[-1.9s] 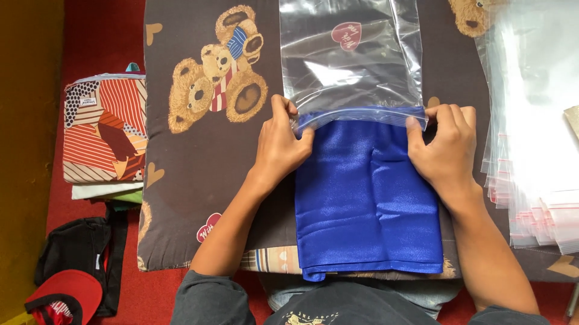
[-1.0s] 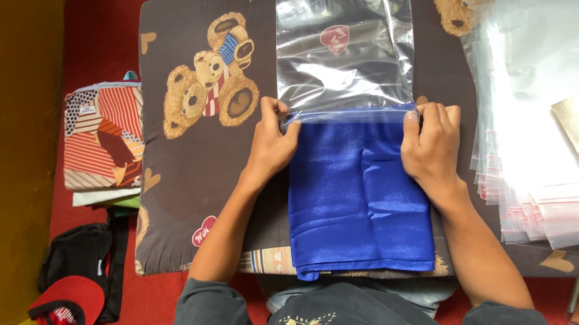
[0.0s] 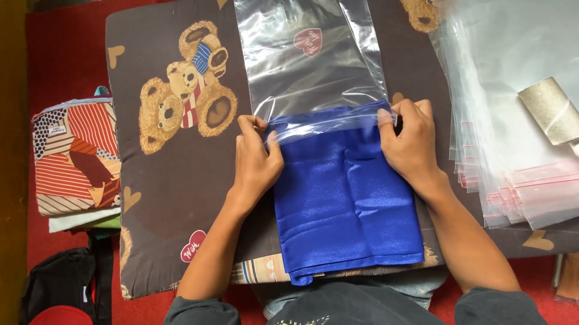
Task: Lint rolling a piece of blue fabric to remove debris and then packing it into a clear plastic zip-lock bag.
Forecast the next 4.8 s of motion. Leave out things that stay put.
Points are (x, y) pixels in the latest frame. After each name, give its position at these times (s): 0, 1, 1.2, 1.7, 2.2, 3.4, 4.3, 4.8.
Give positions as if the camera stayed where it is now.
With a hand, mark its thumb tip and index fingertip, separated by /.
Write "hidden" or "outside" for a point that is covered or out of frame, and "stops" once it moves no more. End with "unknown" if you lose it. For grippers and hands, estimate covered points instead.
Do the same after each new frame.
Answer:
blue satin fabric: (345, 190) (345, 187) (346, 182) (345, 179) (345, 176) (341, 169) stops
clear plastic zip-lock bag: (314, 60) (319, 65) (324, 65) (323, 64) (321, 64) (316, 65) (309, 66) (308, 63)
right hand: (383, 112)/(391, 121) (383, 115)/(398, 126) (398, 106)/(405, 124) (386, 116)/(401, 128) (382, 115)/(401, 127) (380, 121)/(396, 124) (296, 147)/(274, 114) (298, 173)/(286, 139)

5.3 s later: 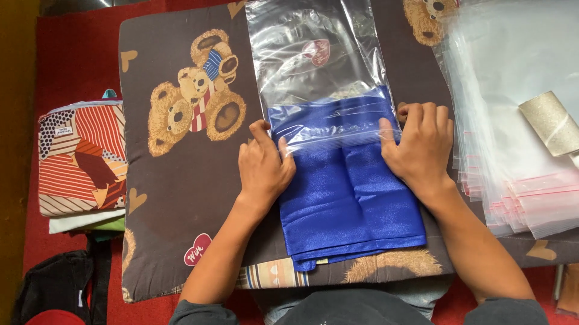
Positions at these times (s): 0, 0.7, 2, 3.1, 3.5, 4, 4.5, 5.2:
blue satin fabric: (344, 176) (349, 173) (345, 158) (345, 141) (341, 133) (340, 127) (339, 120) (338, 107)
clear plastic zip-lock bag: (320, 72) (331, 75) (332, 77) (332, 77) (333, 79) stops
left hand: (282, 142)/(268, 125) (287, 141)/(279, 131) (290, 148)/(276, 136) (289, 148)/(278, 139) (288, 154)/(281, 143) (288, 160)/(281, 145) (288, 160)/(282, 144) (289, 158)/(285, 147)
right hand: (379, 120)/(403, 116) (392, 125)/(406, 141) (387, 141)/(405, 145) (392, 136)/(406, 142) (395, 135)/(406, 143) (397, 137)/(406, 143) (393, 143)/(405, 145) (395, 139)/(404, 148)

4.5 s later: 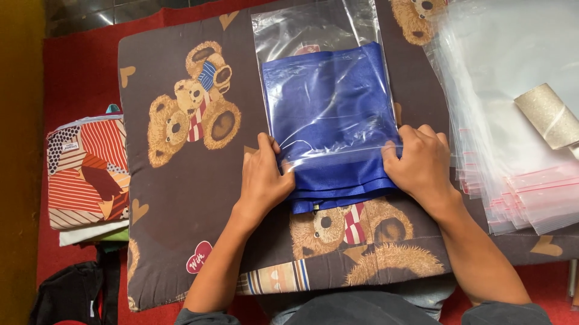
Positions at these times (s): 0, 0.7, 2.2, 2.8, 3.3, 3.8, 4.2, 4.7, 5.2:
blue satin fabric: (332, 125) (330, 111) (326, 94) (325, 90) (325, 90) (329, 99) (328, 99) (330, 109) (330, 108)
clear plastic zip-lock bag: (324, 85) (326, 86) (325, 94) (325, 93) (326, 94) (329, 105) (329, 105) (331, 116) (331, 117)
left hand: (283, 166)/(276, 151) (284, 164)/(279, 153) (285, 165)/(281, 156) (281, 161)/(280, 149) (283, 163)/(283, 153) (284, 168)/(274, 148) (285, 176)/(276, 160) (303, 227)/(283, 185) (303, 153)/(301, 151)
right hand: (388, 144)/(400, 146) (390, 140)/(400, 149) (387, 137)/(399, 153) (382, 142)/(392, 145) (381, 139)/(393, 153) (386, 144)/(407, 143) (392, 141)/(407, 141) (407, 190)/(405, 172) (411, 183)/(414, 180)

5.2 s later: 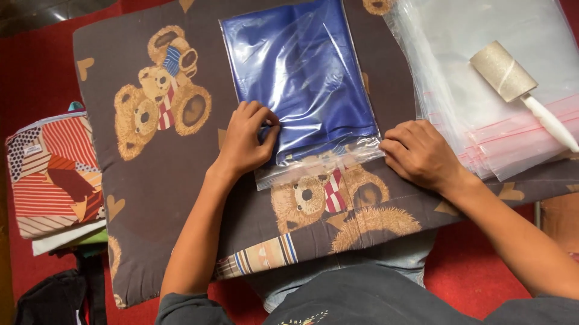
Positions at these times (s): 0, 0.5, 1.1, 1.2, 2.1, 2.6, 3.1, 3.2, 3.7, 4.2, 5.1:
right hand: (383, 147)/(385, 144) (381, 141)/(382, 140) (372, 143)/(378, 143) (369, 145)/(373, 145) (362, 146)/(365, 143) (358, 148)/(360, 147) (350, 150)/(351, 148) (351, 150)/(353, 148) (343, 152)/(347, 152) (337, 155)/(339, 154) (326, 159)/(328, 158)

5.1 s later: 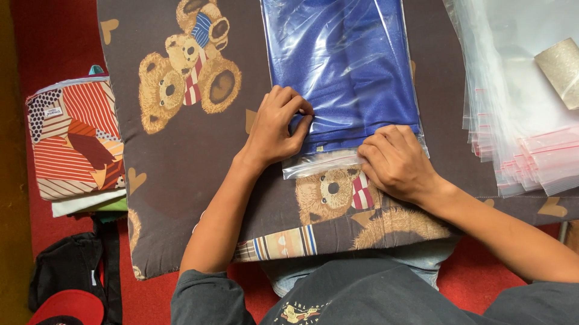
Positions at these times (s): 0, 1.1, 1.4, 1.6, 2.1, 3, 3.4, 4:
right hand: (361, 152)/(362, 151) (344, 152)/(346, 151) (336, 157)/(343, 152) (336, 158)/(339, 154) (327, 159)/(330, 158) (308, 164)/(318, 158) (307, 159)/(314, 156) (324, 158)/(334, 134)

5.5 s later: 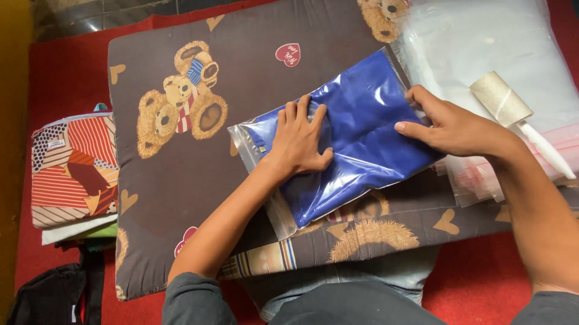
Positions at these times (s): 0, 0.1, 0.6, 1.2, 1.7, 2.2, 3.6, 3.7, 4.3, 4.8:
blue satin fabric: (342, 135) (344, 133) (352, 135) (357, 133) (356, 140) (347, 147) (327, 160) (329, 156) stops
clear plastic zip-lock bag: (335, 139) (336, 137) (345, 138) (348, 137) (348, 143) (339, 150) (320, 163) (323, 160) stops
left hand: (329, 150)/(322, 110) (331, 146)/(337, 119) (368, 194)/(372, 186) (370, 198)/(384, 188) (351, 150)/(352, 116) (353, 136)/(350, 98) (347, 145)/(352, 116) (339, 139)/(347, 105) (329, 139)/(339, 103) (325, 142)/(335, 105)
right hand: (399, 123)/(405, 113) (407, 116)/(413, 110) (416, 125)/(435, 113) (416, 130)/(422, 104) (406, 142)/(397, 101) (380, 145)/(362, 105) (336, 196)/(347, 141) (334, 195)/(353, 139) (318, 203)/(344, 152) (337, 195)/(349, 144)

